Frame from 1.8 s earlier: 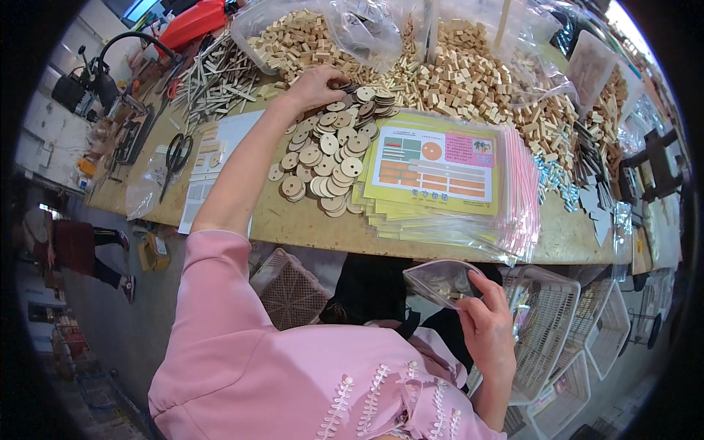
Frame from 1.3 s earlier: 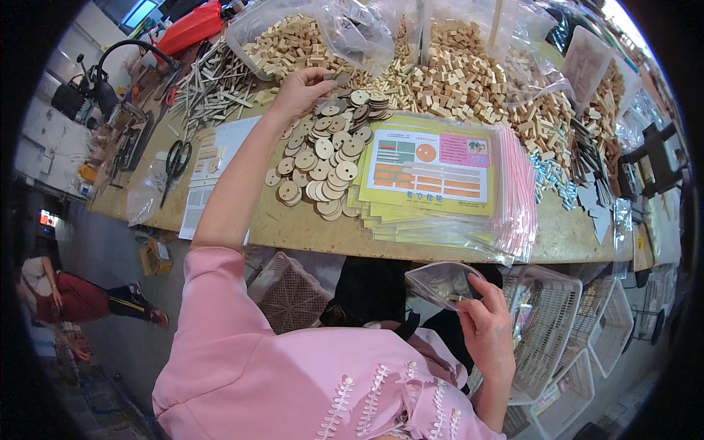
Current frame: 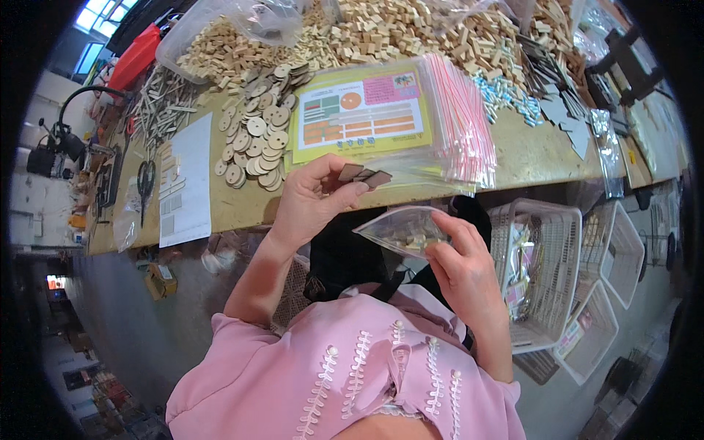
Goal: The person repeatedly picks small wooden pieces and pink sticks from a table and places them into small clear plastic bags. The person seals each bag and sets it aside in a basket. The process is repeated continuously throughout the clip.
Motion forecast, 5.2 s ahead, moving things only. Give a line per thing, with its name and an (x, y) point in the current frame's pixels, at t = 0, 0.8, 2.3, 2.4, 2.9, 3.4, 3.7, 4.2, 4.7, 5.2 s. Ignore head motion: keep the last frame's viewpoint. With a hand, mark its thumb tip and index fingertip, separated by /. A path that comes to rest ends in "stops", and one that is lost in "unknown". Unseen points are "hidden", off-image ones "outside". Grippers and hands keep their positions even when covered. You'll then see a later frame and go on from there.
clear zip bag with yellow instruction sheet: (405, 231) (396, 234) (386, 256) (385, 256) (385, 256) (390, 256) (399, 251) (389, 251) (395, 247) (423, 241)
bunch of flat grey-brown strips: (364, 176) (373, 229) (388, 235) (388, 235) (385, 233) (388, 241) (391, 249) hidden hidden hidden
left hand: (360, 187)/(361, 171) (371, 237)/(372, 223) (381, 239)/(380, 229) (380, 238)/(379, 228) (376, 240)/(381, 229) (378, 243)/(387, 234) (390, 251)/(396, 240) (307, 171)/(308, 159) (237, 77)/(238, 73) (234, 98)/(232, 93)
right hand: (434, 259)/(436, 252) (416, 265)/(420, 256) (412, 273)/(410, 250) (410, 274)/(410, 251) (412, 271)/(410, 250) (404, 278)/(411, 250) (414, 266)/(411, 251) (426, 258)/(423, 249) (431, 255)/(426, 245) (449, 255)/(447, 248)

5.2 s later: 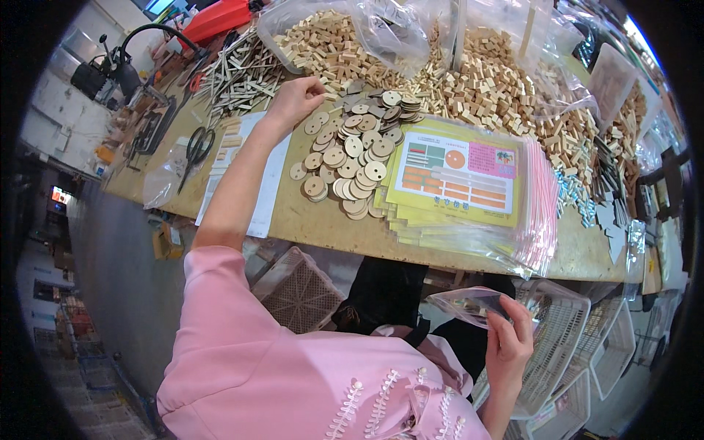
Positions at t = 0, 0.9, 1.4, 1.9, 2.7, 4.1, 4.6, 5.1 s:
clear zip bag with yellow instruction sheet: (473, 306) (472, 306) (466, 310) (470, 316) (459, 309) (455, 295) (467, 306) (487, 333)
bunch of small wooden blocks: (328, 97) (328, 81) (339, 82) (315, 76) hidden (454, 294) (471, 307) hidden
left hand: (324, 101)/(323, 95) (328, 85)/(332, 78) (331, 86)/(337, 76) (324, 82)/(323, 76) (427, 263)/(440, 259) (257, 82)/(262, 76) (454, 309)/(472, 281) (461, 316)/(465, 316)
right hand: (491, 323)/(493, 317) (488, 325)/(490, 319) (485, 328)/(488, 321) (481, 346)/(488, 335) (476, 341)/(481, 329) (474, 321)/(473, 312) (477, 337)/(481, 328) (506, 351)/(514, 341)

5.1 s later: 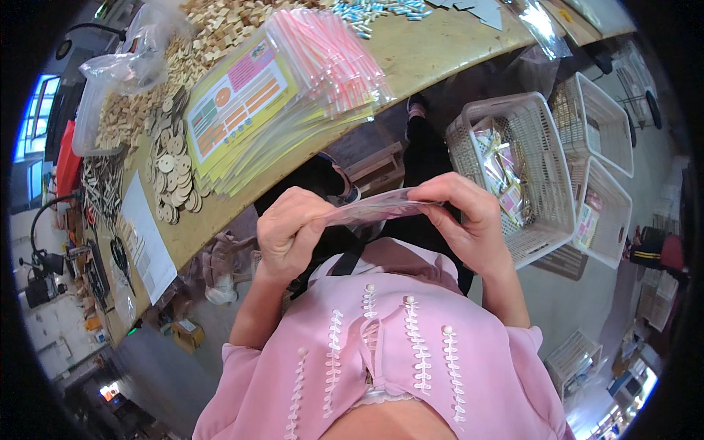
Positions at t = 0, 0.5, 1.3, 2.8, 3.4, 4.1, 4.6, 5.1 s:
clear zip bag with yellow instruction sheet: (372, 208) (370, 198) (385, 198) hidden hidden hidden hidden hidden
clear zip bag with yellow instruction sheet: (236, 99) (236, 99) (236, 99) (313, 140) (388, 185) (401, 192) (435, 174) (459, 135)
left hand: (322, 215)/(333, 211) (310, 196)/(321, 193) (373, 190)/(372, 185) (338, 211)/(346, 190) (359, 179)/(362, 175) (382, 188)/(381, 178) (434, 14)/outside (431, 3)/(431, 0)
right hand: (421, 209)/(417, 193) (427, 189)/(423, 184) (404, 186)/(399, 178) (379, 189)/(379, 196) (391, 204)/(392, 218) (431, 202)/(428, 195) (464, 189)/(466, 183) (488, 162)/(492, 154)

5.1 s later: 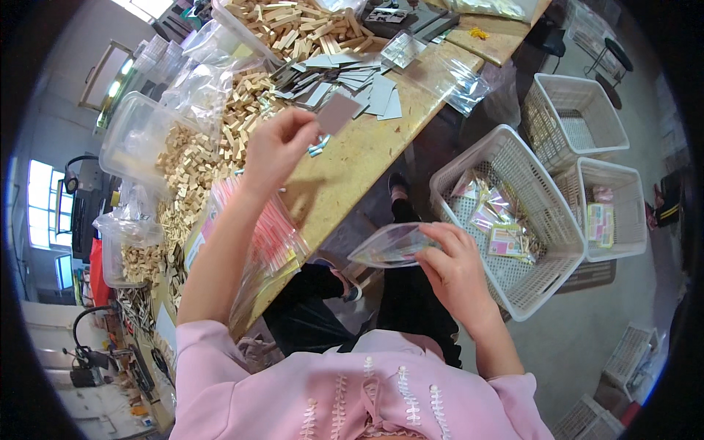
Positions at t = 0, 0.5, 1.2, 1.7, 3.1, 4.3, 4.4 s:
clear zip bag with yellow instruction sheet: (393, 245) (394, 233) (414, 225) (397, 229) (371, 261) (349, 255) (351, 255)
bunch of long wooden blocks: hidden hidden (338, 41) (334, 42) (382, 269) (366, 264) (369, 263)
left hand: (319, 134)/(321, 127) (339, 120)/(340, 112) (341, 48)/(322, 38) (339, 47)/(324, 46) (267, 129)/(260, 121) (319, 153)/(315, 144) (319, 152)/(315, 144)
right hand: (424, 263)/(424, 256) (426, 253)/(423, 244) (439, 246)/(439, 237) (426, 248)/(426, 239) (402, 274)/(402, 268) (387, 271)/(386, 265) (387, 272)/(387, 265)

